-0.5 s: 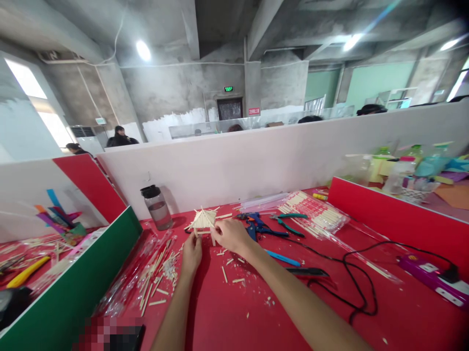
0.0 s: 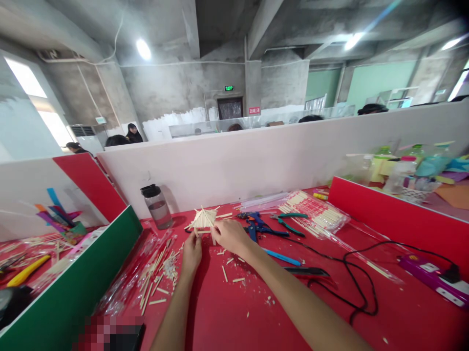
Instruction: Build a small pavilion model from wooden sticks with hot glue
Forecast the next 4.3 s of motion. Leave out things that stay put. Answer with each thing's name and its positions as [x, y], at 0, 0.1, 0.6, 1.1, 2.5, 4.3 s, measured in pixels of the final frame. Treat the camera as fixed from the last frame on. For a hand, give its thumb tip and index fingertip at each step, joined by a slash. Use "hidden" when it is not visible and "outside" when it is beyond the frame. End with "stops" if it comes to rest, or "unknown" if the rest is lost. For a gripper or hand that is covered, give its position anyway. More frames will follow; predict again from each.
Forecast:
left hand: [204, 233]/[205, 231] [204, 233]/[205, 231] [203, 233]/[205, 232] [211, 236]/[213, 235] [217, 240]/[215, 248] [218, 240]/[217, 247]
right hand: [214, 228]/[217, 234] [212, 230]/[217, 235] [214, 236]/[215, 235] [223, 228]/[225, 219] [229, 217]/[228, 218] [229, 217]/[228, 218]

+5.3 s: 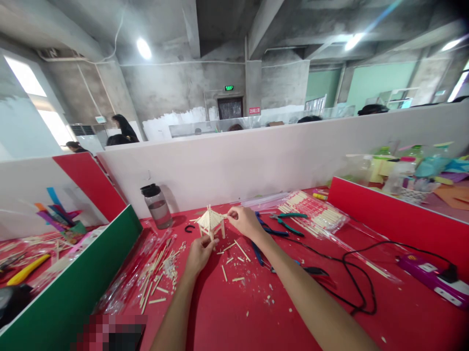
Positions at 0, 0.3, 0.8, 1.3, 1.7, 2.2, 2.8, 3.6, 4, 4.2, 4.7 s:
left hand: [218, 239]/[217, 246] [217, 239]/[217, 245] [208, 234]/[210, 231] [206, 232]/[210, 231] [210, 234]/[213, 233] [215, 236]/[215, 241] [216, 236]/[214, 244] [216, 237]/[215, 243] [216, 239]/[216, 245] [216, 239]/[218, 241] [193, 236]/[197, 244]
right hand: [229, 217]/[227, 218] [231, 221]/[228, 216] [225, 236]/[223, 236] [219, 242]/[218, 241] [222, 234]/[222, 235] [234, 253]/[233, 251] [230, 264]/[228, 262] [232, 243]/[230, 245] [228, 236]/[228, 231] [227, 232]/[227, 231] [232, 249]/[230, 248]

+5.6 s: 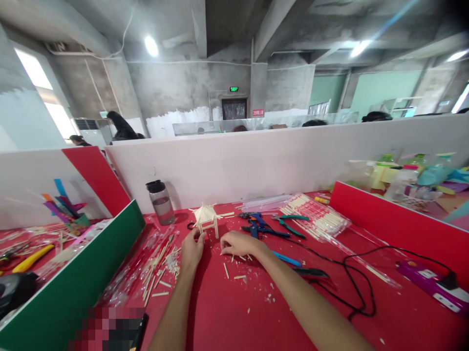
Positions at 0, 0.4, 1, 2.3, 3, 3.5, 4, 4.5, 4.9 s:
short wooden stick: hidden hidden [229, 239] [231, 226] hidden hidden [235, 228] [231, 215] [229, 214]
left hand: [204, 233]/[205, 234] [204, 233]/[205, 233] [204, 233]/[205, 232] [205, 232]/[205, 233] [205, 232]/[206, 233] [205, 233]/[205, 232] [209, 234]/[209, 236] [215, 235]/[213, 242] [216, 235]/[213, 243]
right hand: [223, 253]/[223, 252] [223, 258]/[223, 256] [232, 241]/[229, 242] [234, 227]/[230, 227] [232, 251]/[230, 249] [242, 259]/[244, 258] [239, 237]/[236, 232] [234, 216]/[237, 215] [232, 216]/[235, 215]

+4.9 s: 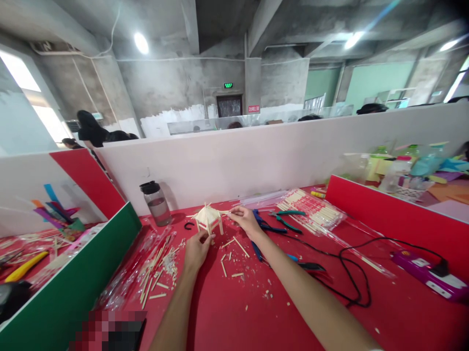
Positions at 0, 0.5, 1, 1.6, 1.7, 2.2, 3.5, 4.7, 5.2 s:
short wooden stick: [225, 213] [224, 212] [224, 212] [224, 212] [224, 212] [224, 213] [230, 226] [225, 230] [227, 223]
right hand: [228, 214]/[231, 213] [227, 213]/[229, 213] [226, 213]/[229, 213] [226, 213]/[227, 213] [226, 213]/[227, 213] [224, 214]/[226, 213] [230, 231]/[229, 230] [226, 233]/[224, 233] [227, 224]/[226, 223]

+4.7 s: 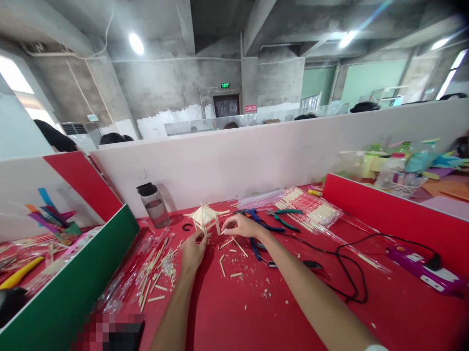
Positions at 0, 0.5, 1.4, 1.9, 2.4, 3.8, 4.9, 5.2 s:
short wooden stick: [224, 230] [225, 223] [224, 228] [225, 221] [223, 213] stops
right hand: [224, 234]/[222, 233] [225, 224]/[224, 223] [225, 229]/[224, 228] [226, 223]/[226, 222] [226, 218]/[227, 217] [223, 213]/[223, 214] [220, 214]/[221, 214] [219, 213]/[220, 215]

